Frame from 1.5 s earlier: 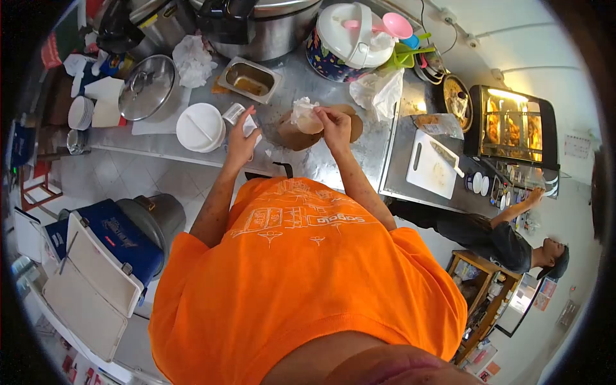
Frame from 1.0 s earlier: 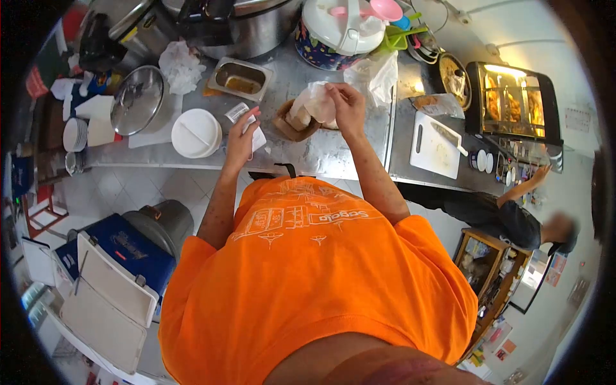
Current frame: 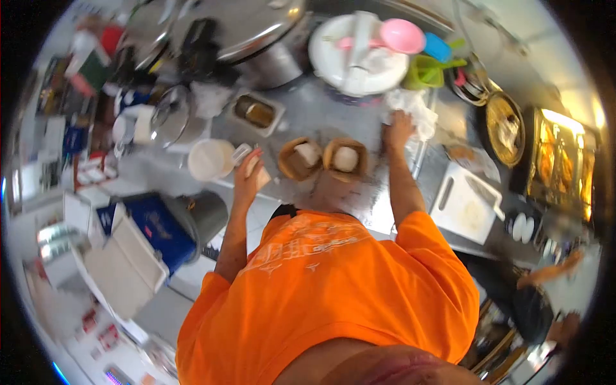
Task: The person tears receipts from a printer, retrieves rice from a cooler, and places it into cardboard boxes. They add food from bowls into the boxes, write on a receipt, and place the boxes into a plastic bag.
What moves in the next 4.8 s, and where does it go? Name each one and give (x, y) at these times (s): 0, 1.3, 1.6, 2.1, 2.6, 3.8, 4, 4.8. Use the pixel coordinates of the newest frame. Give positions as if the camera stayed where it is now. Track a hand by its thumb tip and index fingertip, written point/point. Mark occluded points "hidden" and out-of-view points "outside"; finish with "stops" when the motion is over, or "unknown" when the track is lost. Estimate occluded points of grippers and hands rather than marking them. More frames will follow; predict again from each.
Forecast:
white paper receipt: (252, 166) (138, 166) (222, 185) (296, 180) (298, 168) (460, 327) (481, 324) (541, 277)
translucent rice wrapper: (399, 108) (197, 84) hidden hidden hidden hidden hidden hidden
crumpled white wrappers: (412, 112) (201, 87) (212, 93) (212, 93) (212, 93) hidden hidden hidden
brown cardboard box with rice: (300, 159) (300, 159) (300, 159) (303, 163) (318, 155) (469, 341) (482, 342) (558, 290)
brown cardboard box with rice: (346, 159) (346, 159) (346, 159) (351, 159) (356, 160) (463, 358) (475, 356) (555, 295)
left hand: (260, 163)/(259, 151) (144, 165)/(146, 157) (219, 189)/(233, 184) (293, 159)/(300, 159) (304, 147)/(310, 147) (461, 329)/(467, 328) (482, 327)/(486, 324) (543, 280)/(545, 275)
right hand: (389, 123)/(396, 110) (196, 99)/(194, 92) (295, 137)/(304, 133) (323, 163)/(330, 155) (332, 164)/(336, 162) (466, 355)/(462, 355) (480, 352)/(476, 352) (557, 297)/(556, 297)

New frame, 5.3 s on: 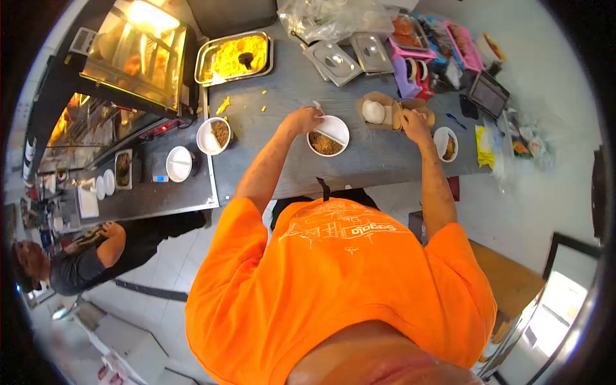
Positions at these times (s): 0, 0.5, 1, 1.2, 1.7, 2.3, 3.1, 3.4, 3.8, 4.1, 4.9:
white paper receipt: (316, 109) (329, 128) (341, 148) stops
brown cardboard box with rice: (376, 111) (352, 104) stops
brown cardboard box with rice: (416, 115) (386, 103) (382, 105) stops
white divided bowl with orange-topped food: (328, 136) (274, 135) (269, 138) stops
blue pen: (456, 121) (456, 121) (454, 123) (465, 123) (366, 150) (366, 150) (352, 152) stops
dark sauce packet: hidden hidden hidden hidden hidden hidden hidden hidden hidden (434, 35) (383, 106)
left hand: (320, 116)/(319, 113) (258, 129)/(257, 124) (343, 158)/(338, 138) (343, 155)/(337, 139) (349, 163)/(337, 144) unknown
right hand: (401, 116)/(404, 119) (372, 105)/(374, 107) (459, 128)/(460, 121) (463, 125)/(465, 123) (357, 142)/(357, 147) (354, 143)/(357, 148) (355, 151)/(345, 144) (362, 152)/(349, 143) (454, 59)/(452, 57) (436, 40)/(437, 39) (403, 97)/(402, 95)

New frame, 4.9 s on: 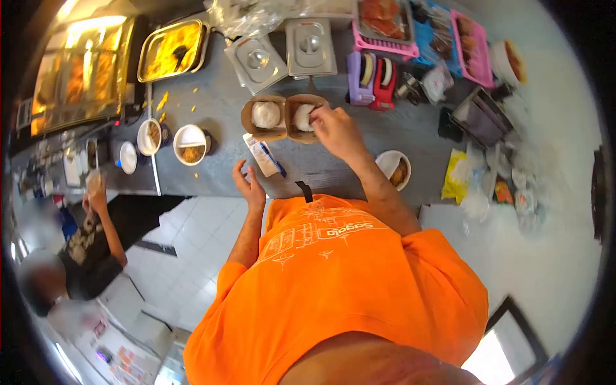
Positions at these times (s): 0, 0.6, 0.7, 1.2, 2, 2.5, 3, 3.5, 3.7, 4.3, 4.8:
brown cardboard box with rice: (265, 117) (265, 117) (265, 117) (265, 117) (265, 117) (265, 117) (265, 117) (265, 117) (265, 117) (261, 119) (243, 123)
rectangular steel pan lid: (311, 46) (316, 46) (346, 58) (431, 160) (430, 152) stops
pack of small plastic bags: (436, 83) (436, 83) (436, 83) (436, 83) (413, 92) (376, 182) (345, 160) (333, 157) stops
small clear zip bag: hidden hidden hidden hidden hidden hidden (362, 151) (318, 175) (293, 176) (236, 195) (219, 199)
left hand: (249, 168)/(244, 160) (229, 141)/(221, 132) (234, 109)/(223, 100) (248, 67)/(234, 49) (411, 101)/(418, 100) (395, 189)/(393, 174) (357, 170)/(345, 154) (324, 182)/(309, 174) (288, 189)/(291, 181) (231, 199)/(236, 198) (215, 210)/(218, 209)
right hand: (321, 120)/(322, 116) (316, 43)/(326, 48) (336, 51)/(345, 61) (429, 162)/(432, 165) (437, 132)/(439, 127) (410, 186)/(409, 177) (378, 151)/(372, 145) (337, 172)/(336, 169) (294, 186)/(294, 185) (269, 118)/(278, 105) (235, 106)/(238, 98)

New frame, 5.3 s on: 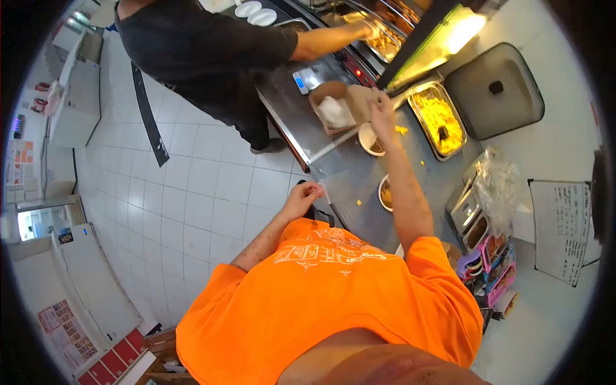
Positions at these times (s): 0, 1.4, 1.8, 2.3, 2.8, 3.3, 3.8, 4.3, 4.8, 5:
brown cardboard box with rice: (339, 107) (315, 65) stops
small clear zip bag: (332, 188) (280, 140) (279, 139) (342, 160) (420, 253) (426, 281) (452, 280) (449, 295) (460, 279) (448, 283)
left hand: (319, 191)/(320, 192) (276, 137)/(277, 140) (274, 133)/(276, 135) (341, 155)/(340, 157) (419, 252)/(418, 250) (424, 281)/(422, 278) (442, 282)/(442, 280) (449, 285)/(450, 289) (446, 281)/(454, 280) (445, 285)/(459, 282)
right hand: (368, 99)/(371, 94) (296, 106)/(304, 94) (287, 105)/(296, 97) (346, 164)/(344, 165) (417, 254)/(416, 256) (427, 286)/(425, 286) (443, 292)/(447, 293) (454, 300)/(457, 298) (452, 288)/(456, 291) (448, 280)/(452, 284)

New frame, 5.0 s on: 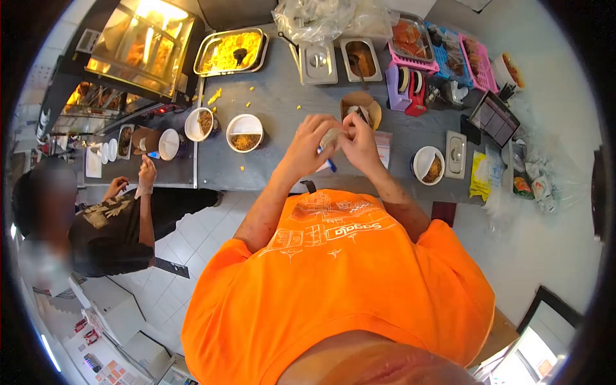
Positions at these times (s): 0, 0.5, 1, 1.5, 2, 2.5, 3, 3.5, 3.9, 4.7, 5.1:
small clear zip bag: (333, 138) (313, 121) (324, 99) (342, 64) (361, 55) (363, 53) (358, 52) (341, 58) (318, 105) (245, 166) (205, 171)
black sauce ladle: (359, 70) (361, 66) (367, 54) (385, 57) (396, 33) (386, 24) (393, 24) (378, 56) (348, 66) hidden hidden
left hand: (331, 142)/(335, 123) (320, 127)/(316, 113) (329, 104)/(328, 96) (345, 69)/(344, 65) (366, 59)/(364, 55) (368, 55)/(366, 50) (358, 55)/(357, 48) (332, 55)/(338, 51) (311, 105)/(311, 98) (238, 163)/(227, 154) (193, 165)/(199, 164)
right hand: (335, 133)/(344, 131) (369, 79)/(375, 76) (372, 47)/(371, 49) (406, 49)/(404, 53) (419, 26)/(417, 30) (397, 28)/(397, 25) (411, 27)/(411, 26) (391, 56)/(401, 49) (332, 100)/(327, 99) (251, 152)/(250, 151) (215, 164)/(214, 163)

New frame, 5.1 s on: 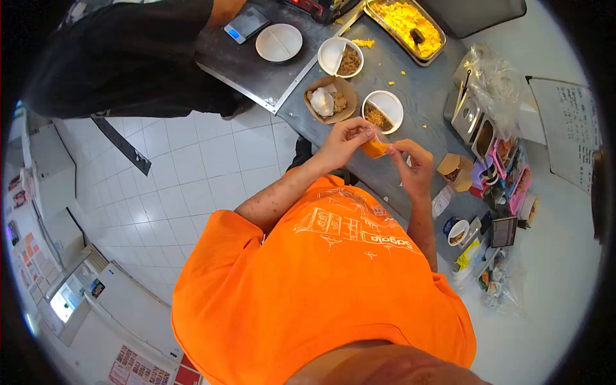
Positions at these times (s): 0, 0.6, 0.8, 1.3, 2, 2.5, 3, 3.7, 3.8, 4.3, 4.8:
brown cardboard box with rice: (330, 100) (330, 100) (330, 100) (330, 100) (326, 97) (324, 96) (323, 98) (324, 106) (315, 105) (326, 115) (322, 113)
small clear zip bag: (375, 145) (365, 131) (360, 134) (347, 138) (367, 144) (370, 140) (370, 132) (365, 120) (367, 122) (363, 124) (310, 122)
left hand: (373, 131)/(375, 134) (358, 119)/(358, 121) (357, 121)/(357, 121) (327, 128)/(315, 103) (319, 114)/(309, 82) (323, 117)/(307, 88) (324, 116)/(305, 91) (312, 119)/(303, 93) (308, 118)/(297, 96) (330, 130)/(321, 101) (320, 138)/(309, 114)
right hand: (392, 150)/(391, 147) (376, 142)/(378, 137) (372, 141)/(374, 135) (362, 136)/(363, 134) (378, 144)/(379, 144) (379, 138)/(380, 138) (380, 132)/(380, 132) (375, 121)/(375, 121) (377, 123)/(377, 122) (374, 123)/(372, 119) (461, 180)/(458, 185)

